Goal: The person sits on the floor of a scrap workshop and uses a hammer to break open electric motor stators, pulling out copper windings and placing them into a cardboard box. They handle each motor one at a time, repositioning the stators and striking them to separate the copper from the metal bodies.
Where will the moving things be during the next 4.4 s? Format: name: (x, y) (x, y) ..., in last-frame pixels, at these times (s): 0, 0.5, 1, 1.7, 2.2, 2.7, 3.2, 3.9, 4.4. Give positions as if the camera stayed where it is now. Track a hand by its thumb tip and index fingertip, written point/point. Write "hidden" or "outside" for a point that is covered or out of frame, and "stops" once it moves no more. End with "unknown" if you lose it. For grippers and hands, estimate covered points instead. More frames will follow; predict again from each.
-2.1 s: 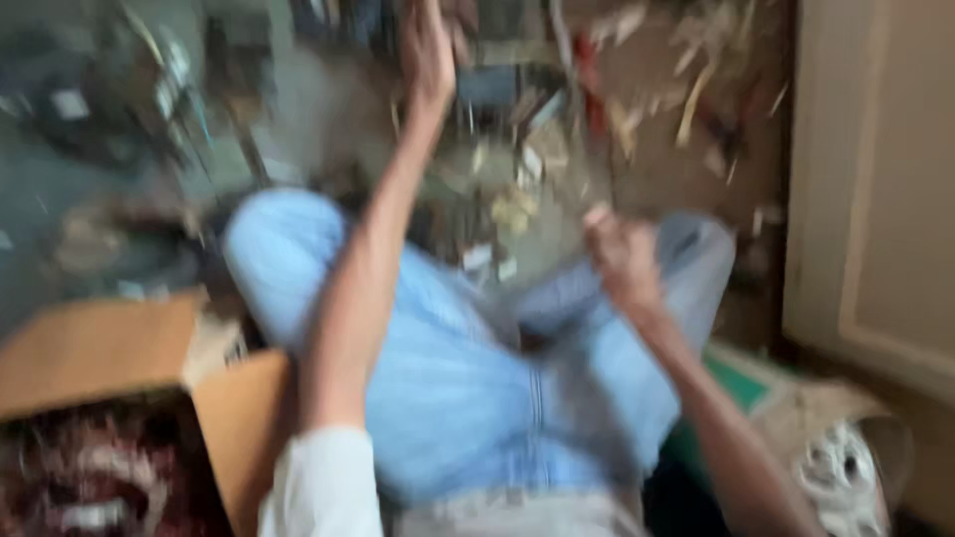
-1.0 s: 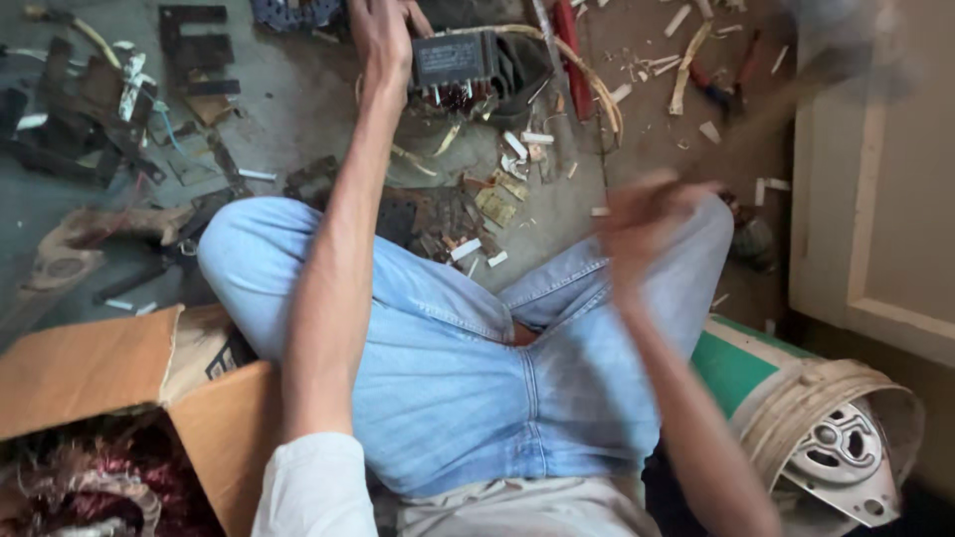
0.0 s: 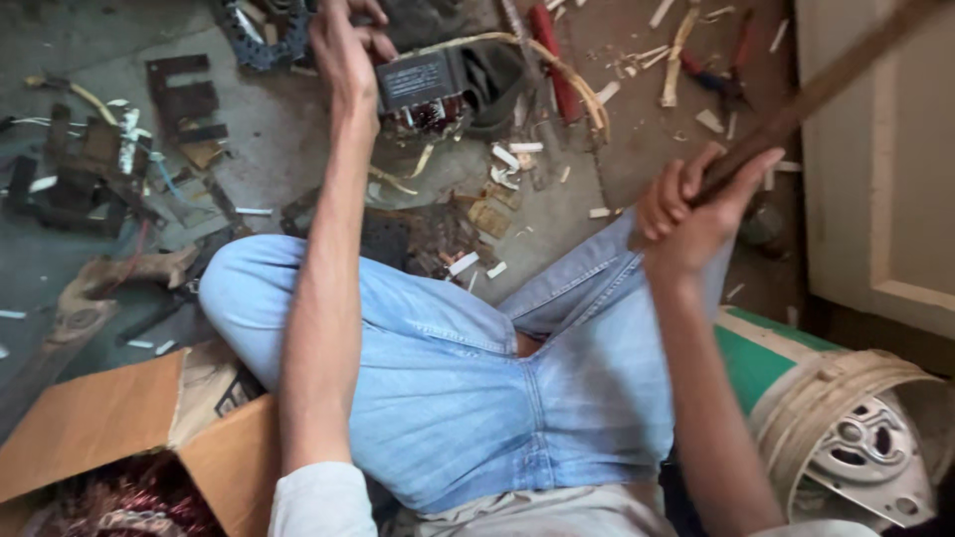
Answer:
wooden-handled hammer: (813, 92) (752, 96) (541, 156) (612, 164) (618, 162) (606, 164) (646, 151) (454, 163) (451, 183)
motor stator with copper windings and cream cable: (421, 87) (418, 86) (417, 84) (407, 77) (396, 77) (379, 82) (366, 86) (365, 66) (381, 73)
left hand: outside/(371, 16) outside/(360, 18) outside/(348, 17) outside/(340, 25) outside/(328, 25) outside/(317, 23) outside/(298, 31) outside/(299, 26) outside/(300, 9)
right hand: (727, 165)/(664, 208) (636, 172)/(598, 224) (557, 190)/(538, 242) (637, 197)/(609, 246) (629, 201)/(600, 244) (612, 200)/(586, 246) (642, 186)/(595, 230) (500, 203)/(493, 245) (488, 206)/(480, 233)

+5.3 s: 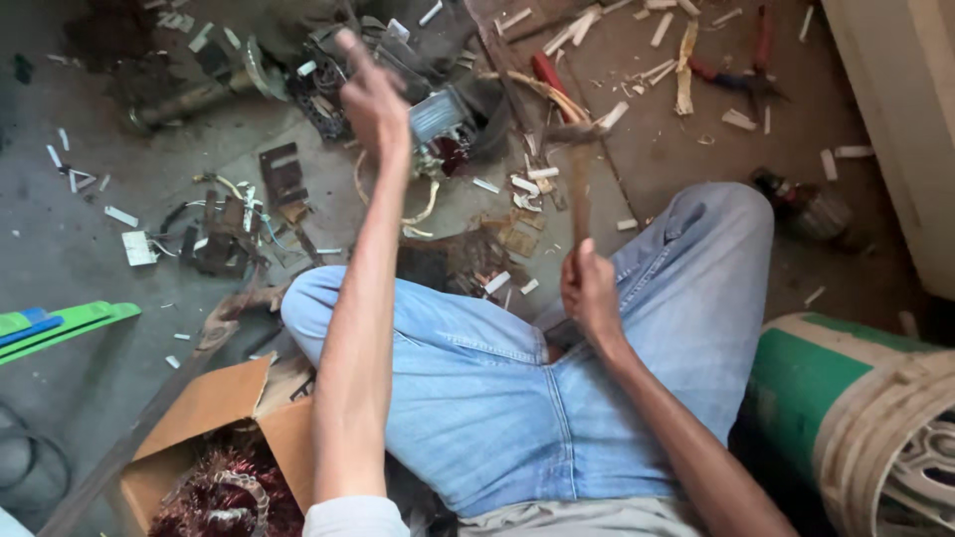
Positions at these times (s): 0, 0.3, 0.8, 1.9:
wooden-handled hammer: (579, 194) (597, 197) (615, 138) (678, 120)
motor stator with copper windings and cream cable: (436, 122) (468, 124) (480, 121) (497, 118)
left hand: (345, 36)/(401, 88) (504, 75)/(485, 67) (451, 48)/(471, 100) (443, 49)/(477, 86)
right hand: (587, 246)/(573, 282) (593, 241)/(579, 274) (628, 207)/(599, 247) (633, 162)/(653, 165)

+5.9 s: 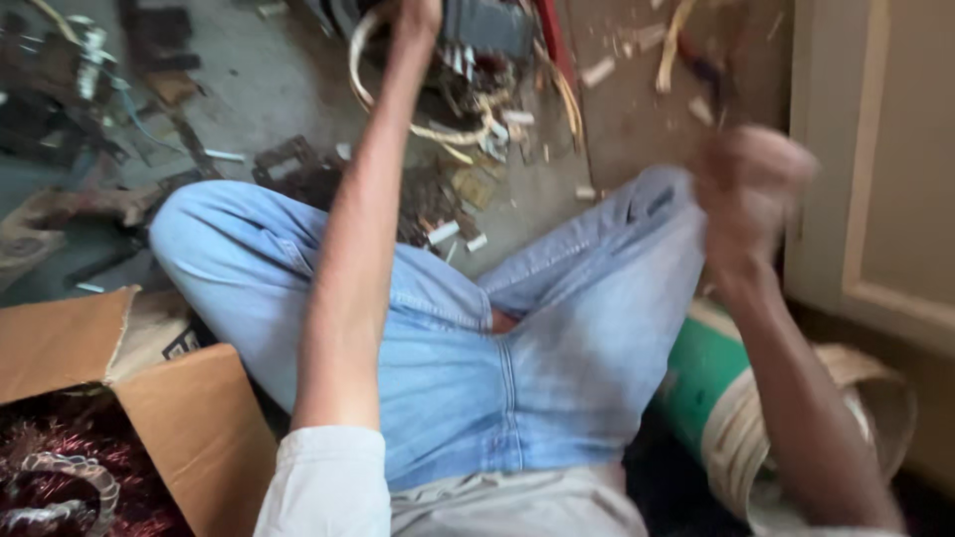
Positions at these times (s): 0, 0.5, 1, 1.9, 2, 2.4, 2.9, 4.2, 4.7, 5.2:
wooden-handled hammer: (776, 82) (808, 58) (760, 65) (617, 135) (609, 137) (593, 127) (599, 121) (584, 131) (592, 134) (595, 90)
motor stator with copper windings and cream cable: hidden (484, 33) (484, 35) (459, 64) (457, 62) (414, 78) (488, 121) (71, 325) (354, 17) (358, 23)
right hand: (723, 142)/(700, 181) (718, 141)/(676, 182) (732, 139)/(696, 190) (619, 183)/(594, 225) (610, 180)/(590, 223) (594, 176)/(581, 212) (596, 162)/(583, 204) (577, 171)/(555, 207) (586, 180)/(572, 219) (606, 161)/(575, 207)

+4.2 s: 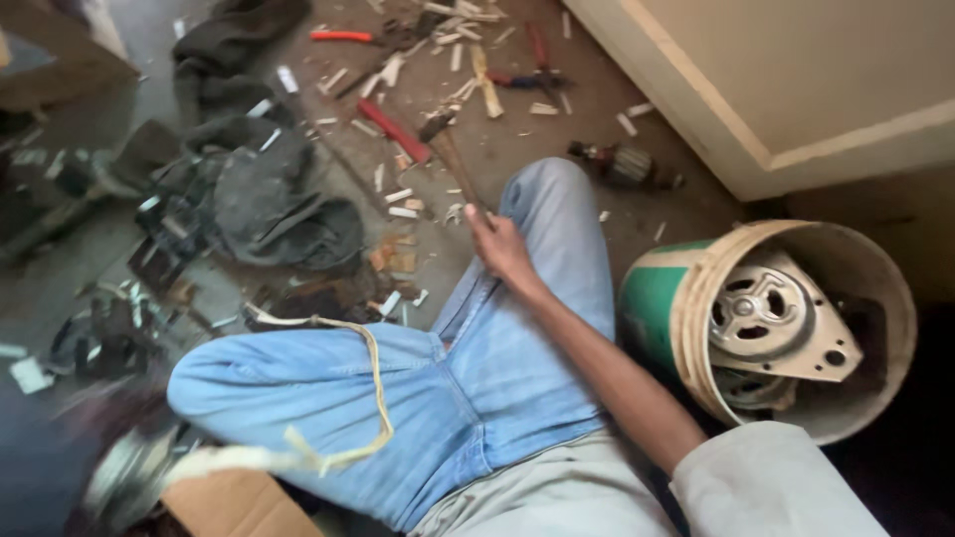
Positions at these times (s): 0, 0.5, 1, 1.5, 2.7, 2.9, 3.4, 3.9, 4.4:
wooden-handled hammer: (460, 176) (466, 175) (424, 150) (334, 185) (353, 179) (365, 184) (365, 241) (387, 210) (363, 224)
motor stator with copper windings and cream cable: (104, 455) (261, 198) (269, 200) (277, 208) (283, 208) (279, 191) (273, 200) (283, 198) (284, 203)
left hand: (29, 354)/(60, 377) (242, 149)/(244, 198) (202, 174)/(253, 199) (181, 182)/(267, 183) (177, 167)/(261, 183) (171, 152)/(222, 149) (165, 151)/(252, 173) (179, 150)/(237, 174) (176, 164)/(255, 185)
right hand: (470, 207)/(478, 241) (481, 209)/(492, 243) (457, 191)/(466, 234) (378, 212)/(404, 230) (397, 203)/(423, 223) (396, 203)/(400, 205) (373, 221)/(395, 228) (416, 216)/(432, 224) (403, 226)/(433, 247)

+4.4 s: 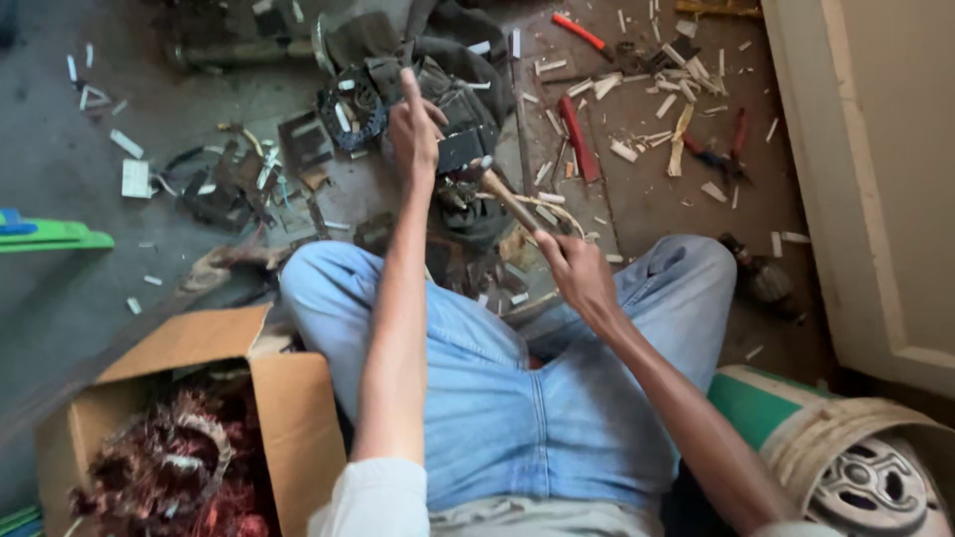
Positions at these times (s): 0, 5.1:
wooden-handled hammer: (515, 209) (575, 208)

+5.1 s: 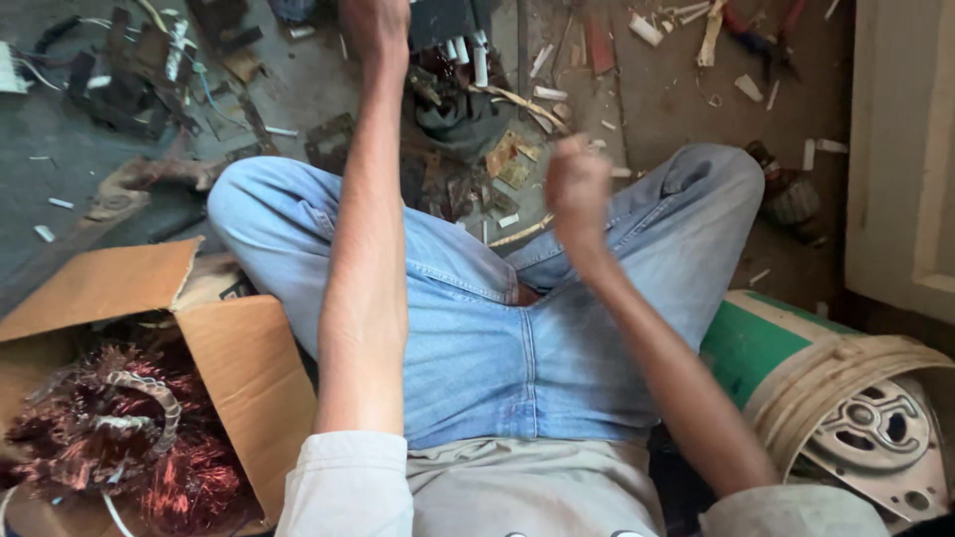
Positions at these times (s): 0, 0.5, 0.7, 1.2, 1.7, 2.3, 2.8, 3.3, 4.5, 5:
wooden-handled hammer: (575, 104) (646, 77) (460, 185) (508, 125) (549, 145) (614, 94) (597, 42) outside (558, 108) (753, 21)
motor stator with copper windings and cream cable: hidden (444, 24) (445, 21) (448, 23) (456, 20) (502, 19) (499, 15) (504, 15) (506, 24) (514, 18)
right hand: (563, 140)/(557, 191) (594, 148)/(561, 189) (503, 199)/(517, 244) (525, 168)/(539, 202) (565, 186)/(558, 221) (625, 159)/(594, 202) (627, 129)/(625, 162) (743, 63)/(699, 100) (603, 170)/(610, 199) (717, 110)/(690, 149)

